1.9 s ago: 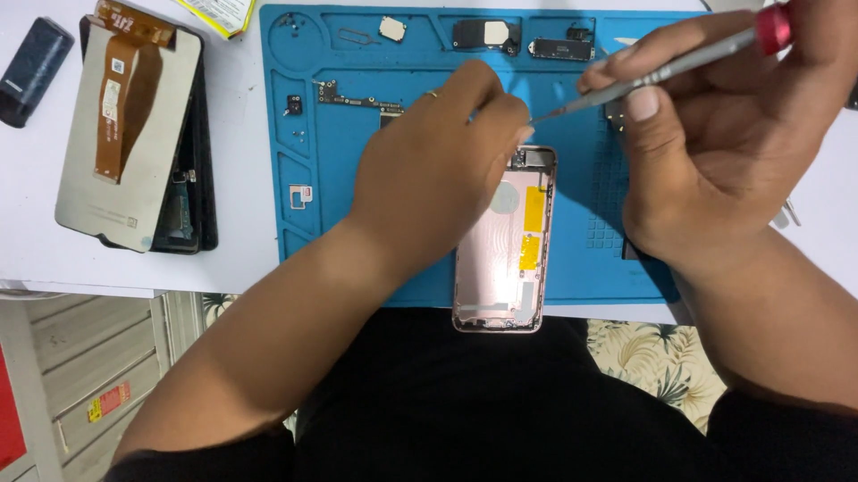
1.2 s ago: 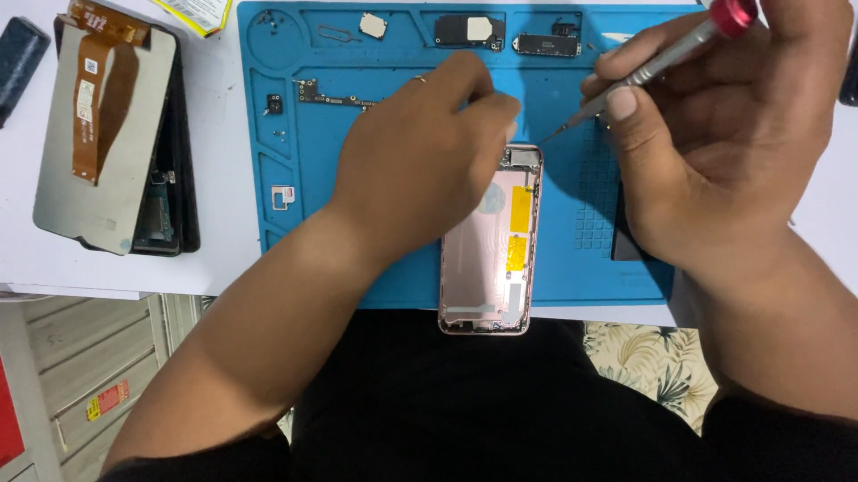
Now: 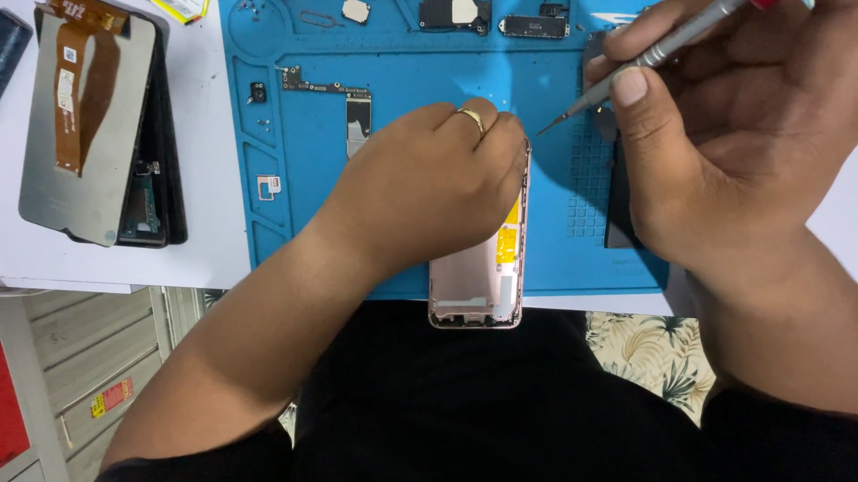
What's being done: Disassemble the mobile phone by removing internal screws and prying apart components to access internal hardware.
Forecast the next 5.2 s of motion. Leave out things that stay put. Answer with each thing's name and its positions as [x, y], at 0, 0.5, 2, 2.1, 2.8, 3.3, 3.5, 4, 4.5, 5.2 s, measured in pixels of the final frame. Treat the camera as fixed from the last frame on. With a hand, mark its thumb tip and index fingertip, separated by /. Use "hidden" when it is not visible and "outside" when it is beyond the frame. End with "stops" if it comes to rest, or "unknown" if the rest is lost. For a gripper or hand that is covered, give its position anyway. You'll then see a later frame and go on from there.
red-capped precision screwdriver: [650, 59] [658, 60] [561, 151] [561, 151] [558, 163] [562, 162] [567, 156] [589, 140] [600, 123] [615, 133]
dual-lens camera module: [518, 149] [518, 149] [518, 149] [518, 149] [523, 147] [522, 147] [523, 149] [527, 149] [538, 156] [536, 130]
pink phone housing: [479, 244] [481, 266] [489, 232] stops
left hand: [523, 149]/[488, 164] [509, 155]/[502, 132] [499, 144]/[468, 150] [503, 147]/[469, 149] [502, 165]/[487, 157] [499, 160]/[484, 155] [494, 153]/[484, 153] [514, 150]/[497, 137] [532, 164]/[519, 136] [531, 141]/[513, 115]
right hand: [622, 59]/outside [622, 63]/outside [536, 177]/[541, 144] [537, 174]/[540, 145] [547, 163]/[534, 145] [563, 151]/[538, 140] [565, 145]/[543, 135] [553, 141]/[560, 134] [558, 137]/[547, 145] [544, 141]/[559, 111]

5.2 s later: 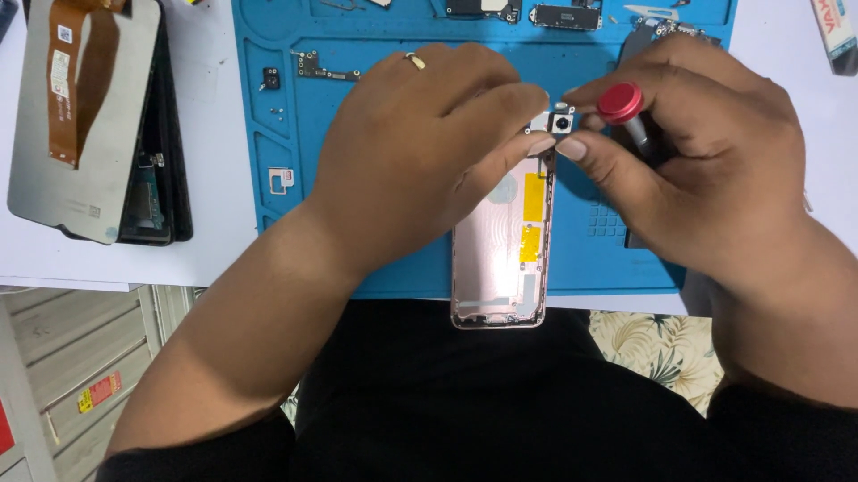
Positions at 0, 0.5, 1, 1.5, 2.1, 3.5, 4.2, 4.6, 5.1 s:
red-capped precision screwdriver: [635, 127] [569, 149] [546, 170] [552, 154] [543, 184] [559, 166] [587, 149] [564, 145] [558, 144]
dual-lens camera module: [554, 122] [521, 75] [517, 75] [515, 87] [512, 100] [511, 109] [518, 119] stops
left hand: [545, 134]/[530, 105] [514, 90]/[497, 73] [508, 91]/[492, 73] [510, 105]/[490, 90] [505, 112]/[482, 102] [505, 117]/[482, 110] [505, 131]/[483, 126] [502, 129]/[483, 139] [502, 131]/[488, 129]
right hand: [559, 134]/[576, 102] [539, 177]/[559, 130] [539, 159]/[541, 141] [549, 160]/[539, 130] [545, 162]/[545, 144] [541, 165]/[544, 135] [560, 158]/[563, 160] [544, 168]/[552, 139] [547, 168]/[558, 138]

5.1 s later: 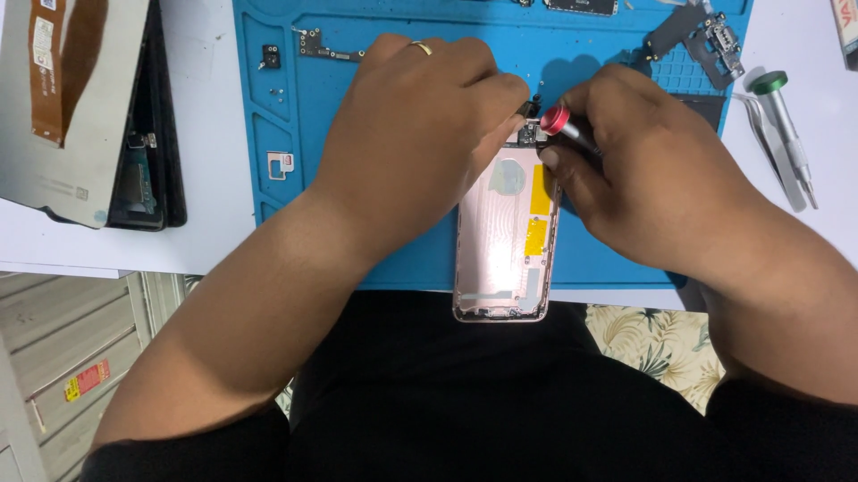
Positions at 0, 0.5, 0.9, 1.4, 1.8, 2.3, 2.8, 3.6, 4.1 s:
red-capped precision screwdriver: [570, 131] [569, 132] [553, 137] [553, 136] [559, 134] [560, 128] [563, 128] [567, 126] [594, 122]
left hand: [514, 115]/[500, 113] [513, 114]/[492, 118] [509, 107]/[486, 123] [510, 109]/[489, 126] [513, 115]/[499, 114] [511, 116]/[492, 119] [514, 118]/[499, 114] [517, 122]/[500, 111] [517, 119]/[502, 106]

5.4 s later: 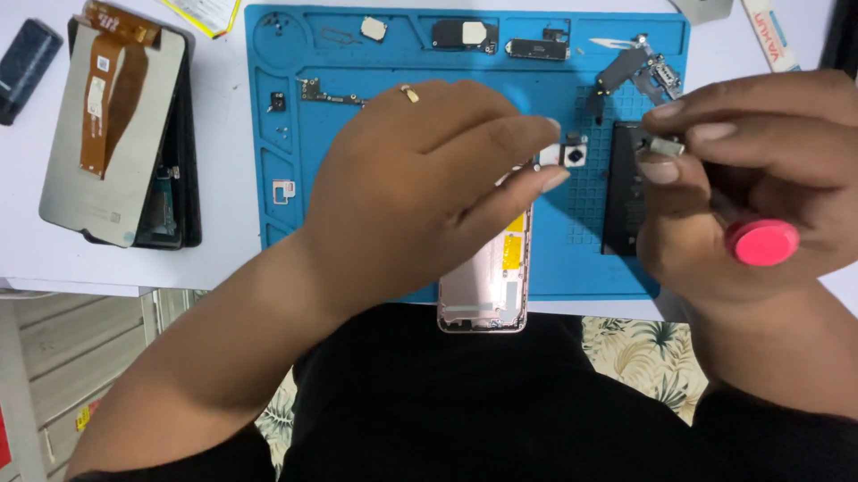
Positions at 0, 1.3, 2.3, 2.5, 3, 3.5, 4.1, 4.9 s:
red-capped precision screwdriver: [744, 228] [675, 230] [639, 247] [636, 249] [677, 231] [734, 208] [746, 177] [701, 224]
dual-lens camera module: [566, 154] [609, 133] [617, 136] [620, 135] [625, 135] [627, 141] [621, 147] [613, 156]
left hand: [557, 168]/[547, 144] [588, 159]/[599, 124] [582, 141]/[608, 109] [583, 145]/[607, 112] [593, 146]/[614, 121] [592, 151]/[620, 117] [586, 155]/[616, 130] [597, 165]/[620, 138]
right hand: [668, 144]/[708, 146] [617, 150]/[636, 136] [638, 218]/[628, 157] [628, 216]/[629, 148] [618, 157]/[659, 142] [628, 148]/[651, 139] [612, 164]/[645, 143] [616, 170]/[638, 148]

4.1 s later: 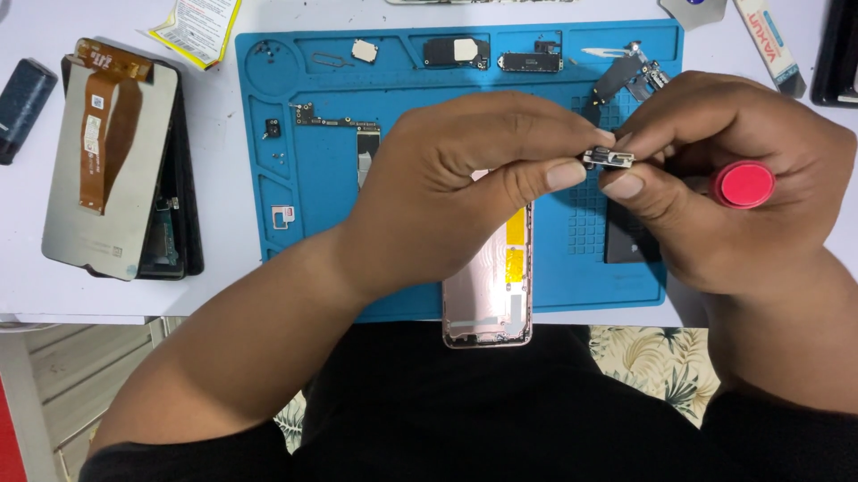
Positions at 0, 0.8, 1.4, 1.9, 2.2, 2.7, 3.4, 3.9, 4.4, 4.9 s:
red-capped precision screwdriver: [737, 183] [693, 233] [697, 258] [701, 246] [706, 244] [739, 257] [726, 286] [736, 288] [709, 327] [686, 342]
dual-lens camera module: [609, 158] [601, 168] [606, 184] [603, 182] [596, 195] [624, 208] [630, 223] [622, 219] [623, 225] [621, 244]
left hand: [573, 169]/[601, 144] [583, 181]/[606, 152] [586, 186]/[607, 161] [574, 179]/[592, 145] [568, 170]/[593, 166] [600, 240]/[615, 177] [572, 226]/[599, 213] [565, 205]/[591, 213] [597, 253]/[593, 190] [583, 243]/[586, 200]
right hand: [602, 173]/[634, 152] [605, 180]/[626, 157] [642, 185]/[635, 167] [620, 186]/[638, 163] [617, 191]/[628, 174] [652, 206]/[665, 188] [645, 224]/[657, 207] [650, 222]/[654, 212] [643, 239]/[657, 233] [647, 252]/[652, 248]

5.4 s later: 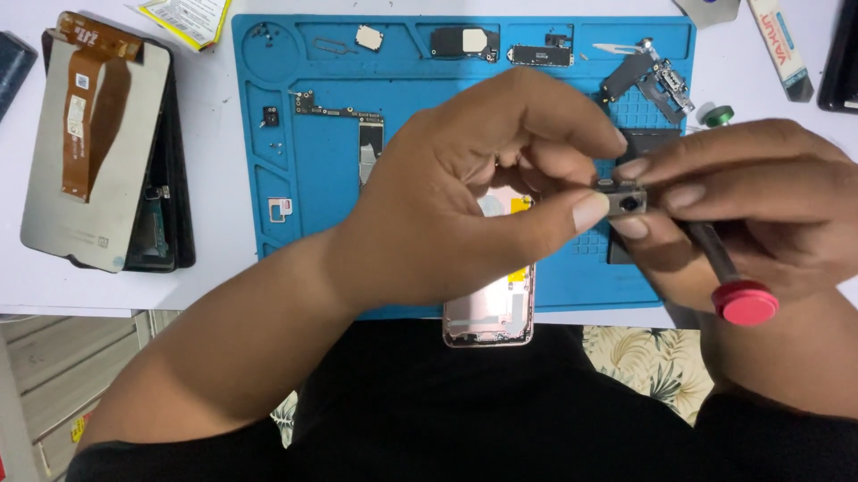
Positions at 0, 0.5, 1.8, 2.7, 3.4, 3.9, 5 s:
red-capped precision screwdriver: [721, 265] [779, 141] [686, 122] [673, 130] [667, 132] [705, 138] [544, 222]
dual-lens camera module: [622, 201] [481, 76] hidden [479, 93] [479, 93] hidden hidden
pink phone housing: [491, 292] [491, 292] [491, 254] [496, 251] [498, 250] [499, 254] [501, 294]
left hand: [589, 202]/[607, 150] [461, 75]/[477, 66] [496, 181]/[482, 159] [493, 186]/[481, 172] [483, 168]/[473, 176] [475, 164]/[466, 169] [477, 149]/[459, 179]
right hand: [630, 230]/[681, 199] [676, 88]/[723, 54] [623, 102]/[651, 87] [618, 112]/[648, 97] [617, 117]/[648, 103] [744, 137]/[668, 108] [565, 255]/[553, 213]

